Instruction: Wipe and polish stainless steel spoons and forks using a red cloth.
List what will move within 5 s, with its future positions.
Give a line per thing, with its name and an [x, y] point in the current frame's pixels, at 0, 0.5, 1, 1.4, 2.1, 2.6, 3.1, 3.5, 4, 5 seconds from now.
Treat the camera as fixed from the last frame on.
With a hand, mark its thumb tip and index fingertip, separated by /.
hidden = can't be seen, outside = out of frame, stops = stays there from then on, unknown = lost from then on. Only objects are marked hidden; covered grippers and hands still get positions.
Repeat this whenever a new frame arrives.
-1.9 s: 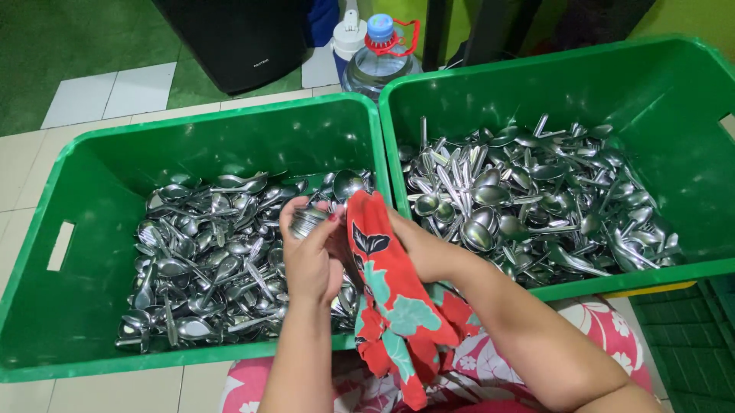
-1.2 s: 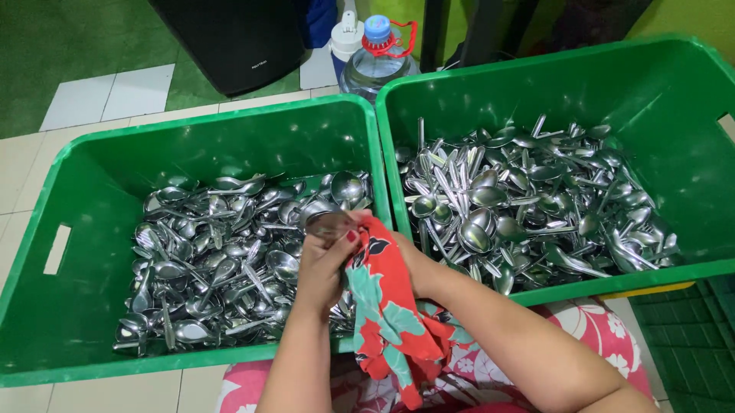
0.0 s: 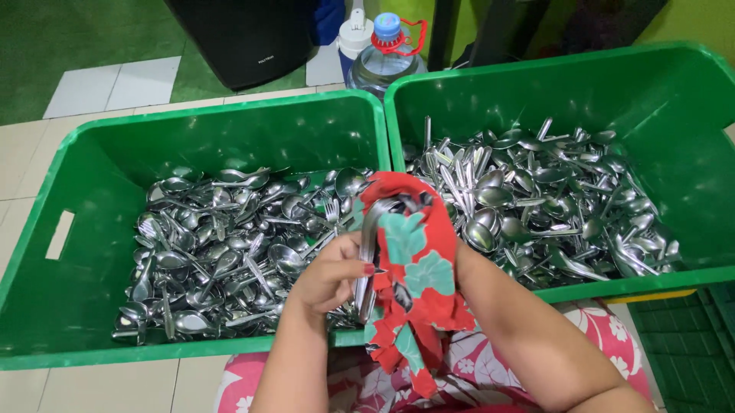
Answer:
red floral cloth: [416, 275] [427, 253] [418, 257] [419, 263] [422, 259] [429, 250] [421, 254] [417, 263] [419, 263] [416, 269]
stack of steel spoons: [372, 247] [372, 221] [358, 217] [368, 217] [365, 219] [362, 219] [363, 221] [358, 222] [355, 217] [343, 211]
steel spoon: hidden hidden hidden hidden [414, 172] [411, 177] [409, 181] [415, 174] [430, 162] [427, 163]
left hand: [382, 272]/[390, 261] [380, 235]/[384, 226] [375, 230]/[370, 225] [395, 235]/[384, 229] [385, 237]/[376, 238] [386, 239]/[377, 240] [386, 241]/[378, 242] [376, 244]/[371, 232] [377, 233]/[367, 237] [369, 239]/[360, 230]
right hand: [391, 211]/[373, 191] [411, 166]/[382, 173] [404, 189]/[385, 177] [397, 223]/[398, 172] [427, 218]/[420, 183] [445, 229]/[434, 202] [451, 228]/[438, 208] [449, 225]/[435, 211] [452, 216]/[437, 208] [457, 214]/[441, 217]

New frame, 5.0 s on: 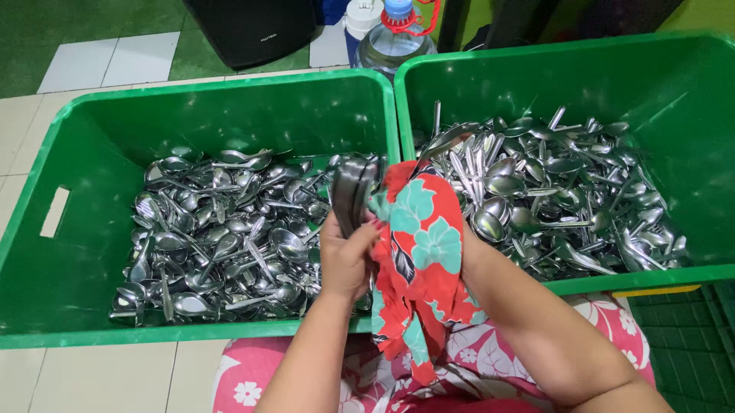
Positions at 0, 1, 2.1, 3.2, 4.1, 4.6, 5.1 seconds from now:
red floral cloth: [423, 258] [428, 247] [432, 246] [419, 263] [418, 257] [435, 242] [437, 239]
stack of steel spoons: [351, 197] [371, 203] [371, 200] [360, 202] [343, 193] [352, 191] [376, 201]
steel spoon: hidden hidden hidden [413, 171] [431, 149] hidden hidden
left hand: [378, 226]/[369, 217] [382, 229]/[378, 231] [391, 218]/[385, 222] [373, 223]/[369, 213] [364, 214]/[356, 212] [363, 215]/[365, 210] [396, 228]/[388, 227]
right hand: [468, 203]/[450, 206] [410, 171]/[396, 152] [430, 159]/[405, 151] [450, 194]/[436, 181] [459, 209]/[450, 188] [398, 188]/[394, 152] [402, 190]/[404, 147]

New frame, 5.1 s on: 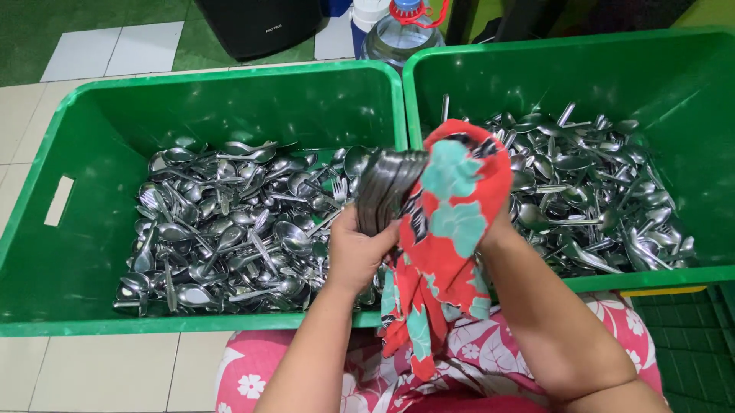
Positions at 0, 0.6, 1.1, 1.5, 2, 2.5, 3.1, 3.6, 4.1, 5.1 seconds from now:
red floral cloth: [446, 232] [430, 247] [443, 231] [437, 242] [427, 257] [432, 249] [443, 236] [430, 241] [440, 241] [439, 234]
stack of steel spoons: [384, 193] [372, 190] [368, 190] [377, 192] [366, 193] [359, 189] [346, 181] [373, 193] [389, 201] [373, 194]
steel spoon: hidden [428, 155] [405, 197] [415, 180] [427, 158] [451, 144] [470, 149] [493, 155] hidden hidden
steel spoon: hidden hidden hidden hidden hidden hidden hidden [409, 164] [407, 176] [401, 204]
left hand: [402, 221]/[395, 220] [385, 207]/[385, 212] [393, 213]/[387, 214] [393, 217]/[387, 219] [380, 207]/[378, 210] [390, 211]/[376, 218] [364, 209]/[374, 193] [398, 217]/[391, 207] [406, 226]/[403, 234] [396, 222]/[388, 223]
right hand: [411, 181]/[414, 138] [417, 179]/[417, 142] [458, 199]/[456, 174] [468, 207]/[465, 183] [467, 207]/[463, 185] [469, 210]/[463, 190] [420, 172]/[410, 147] [417, 168]/[406, 144] [429, 154]/[406, 150] [431, 163]/[407, 157]

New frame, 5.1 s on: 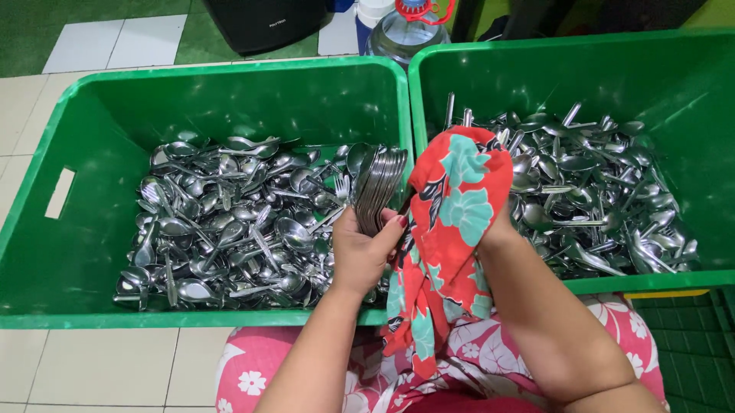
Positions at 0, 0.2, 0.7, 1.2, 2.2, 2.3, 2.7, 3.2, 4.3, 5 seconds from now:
red floral cloth: [446, 232] [447, 236] [430, 253] [437, 247] [449, 232] [446, 231] [439, 232] [443, 231] [443, 236] [439, 240]
stack of steel spoons: [378, 190] [387, 196] [377, 196] [364, 189] [342, 179] [350, 182] [381, 190] [380, 192] [365, 191] [368, 192]
steel spoon: [408, 201] [412, 187] [423, 150] [447, 145] hidden hidden hidden hidden hidden hidden
left hand: [401, 219]/[393, 220] [403, 219]/[394, 221] [397, 213]/[393, 204] [399, 213]/[387, 215] [355, 194]/[372, 183] [366, 197]/[379, 190] [397, 219]/[397, 222] [401, 221]/[396, 226] [393, 213]/[386, 220] [396, 212]/[393, 209]
right hand: [438, 160]/[414, 153] [428, 161]/[405, 153] [401, 179]/[381, 170] [412, 179]/[391, 168] [415, 179]/[397, 165] [415, 185]/[397, 170] [415, 181]/[399, 166] [402, 183]/[389, 165] [397, 189]/[388, 167] [399, 193]/[393, 168]

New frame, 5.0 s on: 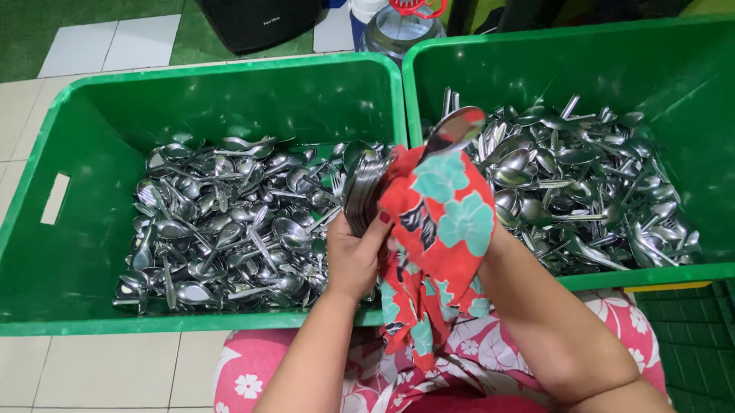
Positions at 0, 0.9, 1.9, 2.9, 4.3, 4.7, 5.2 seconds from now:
red floral cloth: [434, 241] [439, 230] [450, 227] [438, 257] stops
stack of steel spoons: [363, 193] [339, 187] [416, 241] [389, 200] [386, 194] [394, 199] [392, 197]
left hand: [391, 212]/[389, 209] [379, 209]/[369, 196] [428, 285]/[425, 262] [413, 235]/[411, 212] [401, 219]/[397, 220] [407, 228]/[403, 224] [398, 226]/[396, 224]
right hand: [392, 194]/[386, 168] [424, 193]/[418, 163] [462, 167]/[450, 127] [411, 179]/[417, 145] [420, 182]/[432, 139] [432, 153]/[434, 146] [458, 160]/[442, 173]

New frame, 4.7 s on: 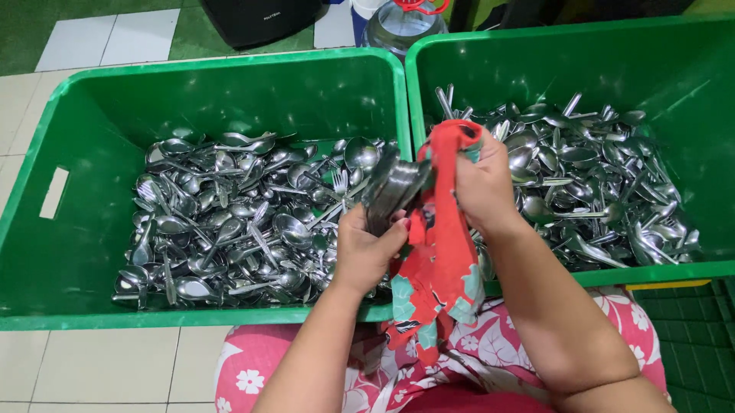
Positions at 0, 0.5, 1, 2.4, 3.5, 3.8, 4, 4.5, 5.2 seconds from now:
red floral cloth: [441, 247] [437, 247] [424, 259] [443, 230] [435, 238] [434, 237] [435, 238] [440, 243] [430, 244]
stack of steel spoons: [393, 193] [391, 191] [375, 190] [350, 174] [375, 183] [378, 182] [382, 182] [368, 181] [375, 181]
steel spoon: hidden hidden hidden hidden [414, 166] [423, 146] [427, 143] [413, 189] [428, 130]
left hand: [405, 222]/[402, 219] [397, 220]/[395, 218] [390, 210]/[387, 204] [369, 194]/[382, 178] [399, 207]/[390, 219] [399, 207]/[390, 220] [402, 209]/[393, 220] [393, 205]/[384, 215] [396, 206]/[390, 219]
right hand: [431, 147]/[434, 140] [457, 155]/[441, 167] [409, 177]/[401, 183] [477, 135]/[463, 140] [449, 135]/[436, 140] [420, 173]/[435, 135] [427, 171]/[441, 131] [455, 132]/[446, 147] [425, 164]/[418, 173]

